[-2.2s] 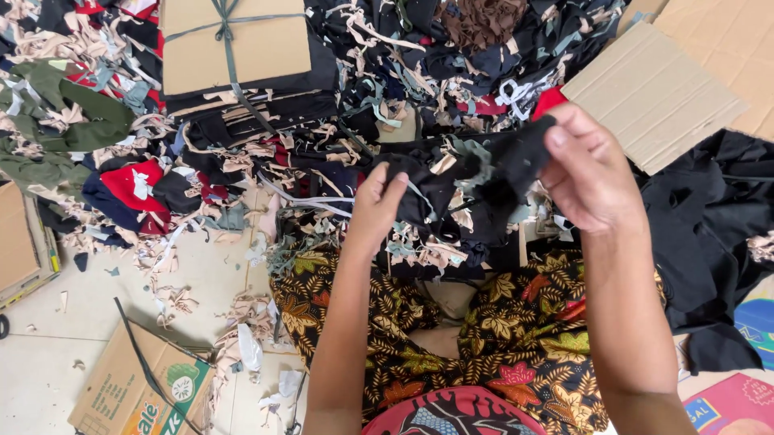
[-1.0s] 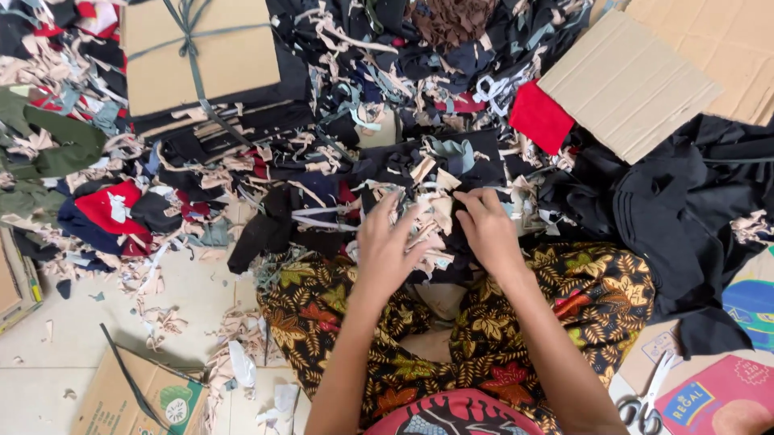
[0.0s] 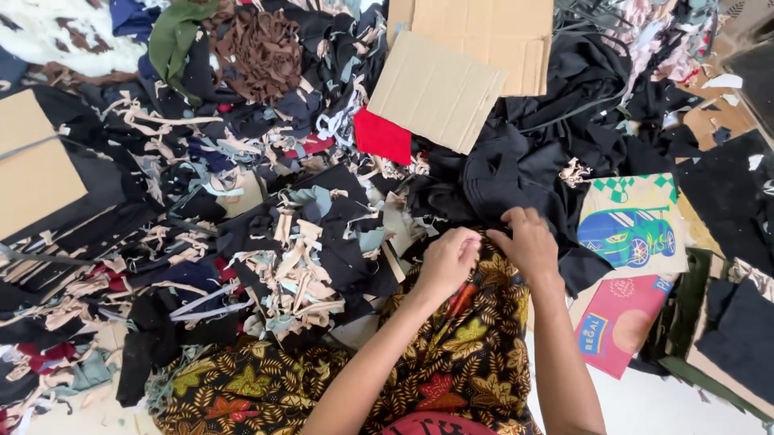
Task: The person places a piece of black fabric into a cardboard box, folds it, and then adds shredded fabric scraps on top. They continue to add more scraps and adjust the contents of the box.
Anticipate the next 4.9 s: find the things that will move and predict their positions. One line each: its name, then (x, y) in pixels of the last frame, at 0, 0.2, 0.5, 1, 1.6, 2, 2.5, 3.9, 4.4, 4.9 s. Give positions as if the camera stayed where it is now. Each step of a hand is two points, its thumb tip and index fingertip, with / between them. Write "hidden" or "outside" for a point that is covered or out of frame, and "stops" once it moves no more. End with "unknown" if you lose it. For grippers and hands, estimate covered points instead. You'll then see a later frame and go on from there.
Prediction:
black fabric piece: (496, 199) (496, 191) (489, 195) (393, 256) (303, 298) (278, 309) (259, 307) (244, 248) (251, 239) (247, 230)
left hand: (479, 246)/(481, 241) (477, 226)/(477, 224) (475, 207)/(484, 219) (355, 242)/(386, 236) (294, 300)/(282, 278) (284, 313)/(260, 291) (232, 294)/(253, 248) (159, 254)/(233, 218) (243, 235)/(220, 212) (223, 231)/(203, 212)
right hand: (493, 235)/(507, 221) (502, 223)/(511, 218) (508, 213)/(507, 209) (441, 213)/(428, 199) (346, 255)/(337, 245) (339, 291)/(332, 290) (299, 251)/(299, 244) (271, 177)/(265, 170) (279, 205)/(275, 178) (294, 202)/(285, 176)

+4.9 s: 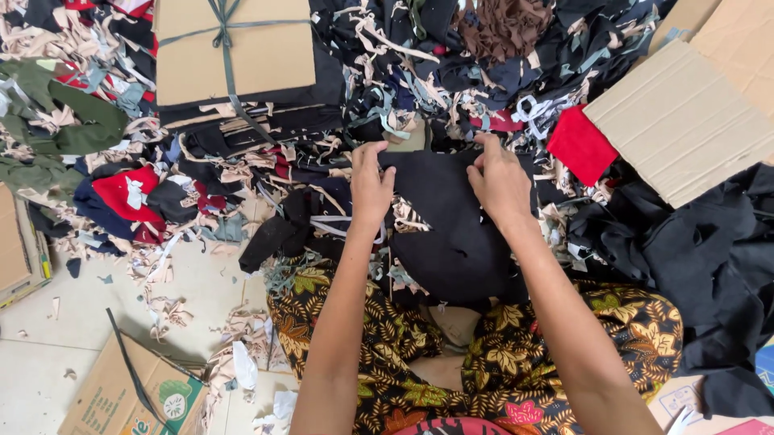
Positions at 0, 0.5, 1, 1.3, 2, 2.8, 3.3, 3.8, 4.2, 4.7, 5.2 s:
black fabric piece: (453, 256) (453, 256) (468, 271) (473, 296) (485, 305) (428, 255) (422, 249) (435, 253) (474, 293) (491, 289) (431, 248)
left hand: (392, 168)/(386, 143) (466, 197)/(468, 171) (470, 209)/(471, 176) (475, 214)/(474, 176) (392, 231)/(430, 239) (396, 195)/(400, 184) (403, 188)/(407, 178) (393, 178)/(398, 162) (453, 272)/(462, 214) (451, 318)/(445, 317) (392, 272)/(385, 269)
right hand: (471, 172)/(478, 143) (484, 203)/(478, 194) (491, 257)/(504, 242) (505, 290)/(502, 282) (504, 257)/(473, 247) (452, 261)/(445, 230) (436, 272)/(428, 239) (470, 241)/(491, 193) (468, 254)/(432, 206) (537, 254)/(520, 249) (398, 205)/(393, 182)

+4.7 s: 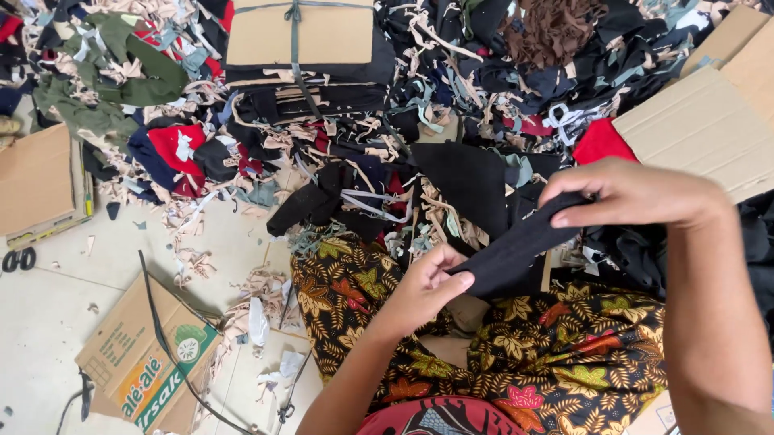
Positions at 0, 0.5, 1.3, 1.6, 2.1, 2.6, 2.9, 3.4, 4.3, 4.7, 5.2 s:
black fabric piece: (514, 248) (452, 229) (460, 223) (460, 223) (460, 223) hidden hidden hidden hidden hidden hidden
black fabric piece: hidden (488, 273) (489, 266) (496, 271) (624, 290) (501, 231) (478, 224) (460, 225) (470, 240) stops
black fabric piece: hidden hidden hidden hidden hidden hidden hidden hidden (560, 211) (598, 199) (548, 188)
left hand: (470, 278)/(464, 277) (413, 245)/(405, 244) (471, 227)/(472, 193) (480, 232)/(472, 192) (491, 251)/(474, 195) (451, 171)/(506, 166) (447, 158)/(477, 143) (475, 181)/(483, 160) (565, 178)/(585, 169) (560, 191)/(565, 148) (519, 164)/(529, 155)
right hand: (558, 225)/(542, 222) (424, 187)/(422, 165) (510, 262)/(519, 254) (526, 279)/(530, 274) (677, 273)/(679, 273) (554, 248)/(551, 253) (516, 246)/(515, 250) (489, 216)/(490, 212) (553, 194)/(550, 155) (578, 214)/(590, 198) (557, 177)/(561, 149)

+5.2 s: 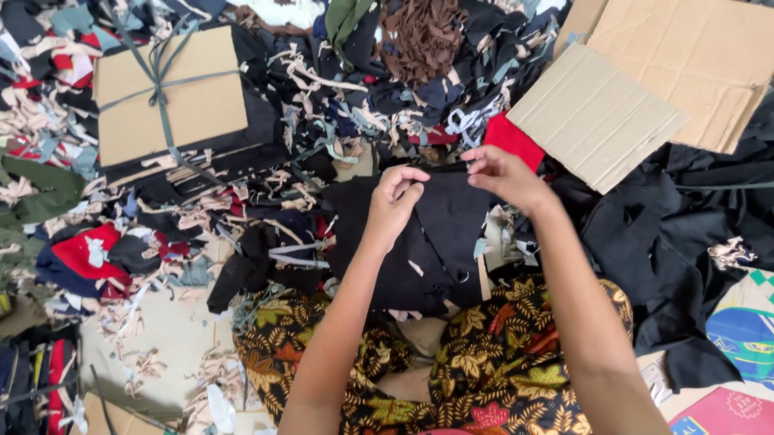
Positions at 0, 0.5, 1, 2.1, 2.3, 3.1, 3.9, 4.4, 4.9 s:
black fabric piece: (450, 205) (441, 200) (432, 208) (432, 208) (432, 208) (432, 208) (432, 208) (432, 208) hidden
black fabric piece: (450, 280) (450, 280) (450, 280) (375, 304) (445, 300) (445, 266) (493, 286) (449, 257) (443, 254)
left hand: (420, 186)/(426, 175) (403, 172)/(405, 147) (365, 177)/(371, 162) (353, 300)/(355, 288) (411, 266)/(415, 245) (405, 252)/(404, 215) (435, 327)/(444, 309) (421, 221)/(427, 213) (415, 218)/(416, 207)
right hand: (468, 183)/(465, 155) (460, 178)/(453, 154) (419, 231)/(415, 200) (372, 321)/(373, 298) (465, 321)/(465, 307) (478, 245)/(480, 231) (506, 269)/(502, 258) (474, 306)/(480, 293) (478, 305)/(484, 300)

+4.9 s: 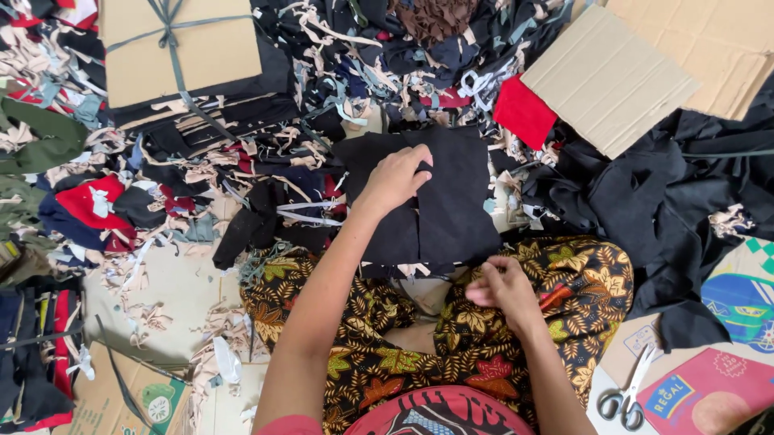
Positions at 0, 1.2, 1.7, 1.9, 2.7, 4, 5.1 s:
long dark tying strip: hidden hidden hidden hidden (150, 358) (152, 303) (206, 313)
left hand: (427, 175)/(429, 164) (429, 203)/(416, 167) (430, 206)/(413, 168) (430, 206)/(413, 169) (416, 202)/(403, 168) (293, 320)/(294, 305) (346, 199)/(343, 187)
right hand: (485, 264)/(490, 261) (413, 201)/(415, 169) (414, 201)/(416, 170) (414, 201)/(416, 169) (412, 200)/(414, 168) (413, 195)/(416, 164) (410, 204)/(412, 166)

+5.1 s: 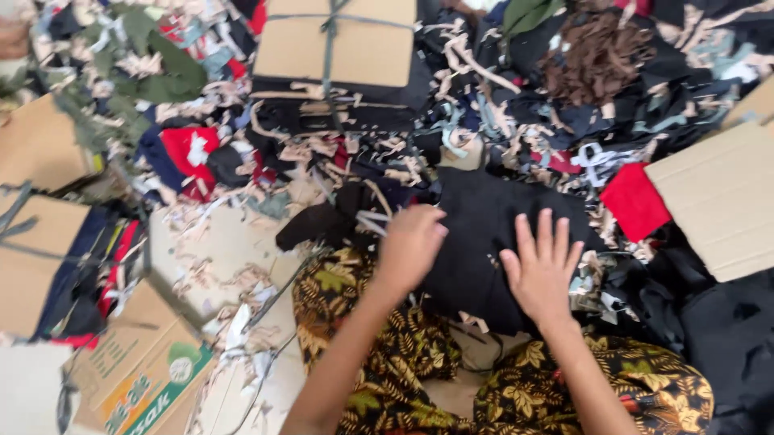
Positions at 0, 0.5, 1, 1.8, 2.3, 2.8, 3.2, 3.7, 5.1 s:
bunch of beige fabric strips: hidden hidden hidden (740, 1) (740, 1) outside (736, 2) outside (712, 46)
dark grey fabric scrap: hidden hidden hidden hidden hidden (621, 23) (579, 15) (585, 31) (552, 130)
maroon fabric scrap: hidden hidden outside outside outside outside outside (645, 5) (645, 5)
left hand: (444, 228)/(445, 215) (534, 263)/(523, 217) (535, 265)/(526, 219) (536, 261)/(532, 214) (737, 3)/(721, 4) (593, 53)/outside (579, 73)/(600, 72) (602, 89)/(607, 95) (538, 137)/(539, 135)
right hand: (503, 254)/(519, 217) (508, 249)/(517, 217) (507, 248)/(520, 218) (552, 231)/(535, 220) (675, 4)/outside (671, 3)/outside outside outside (626, 132)/(628, 103)

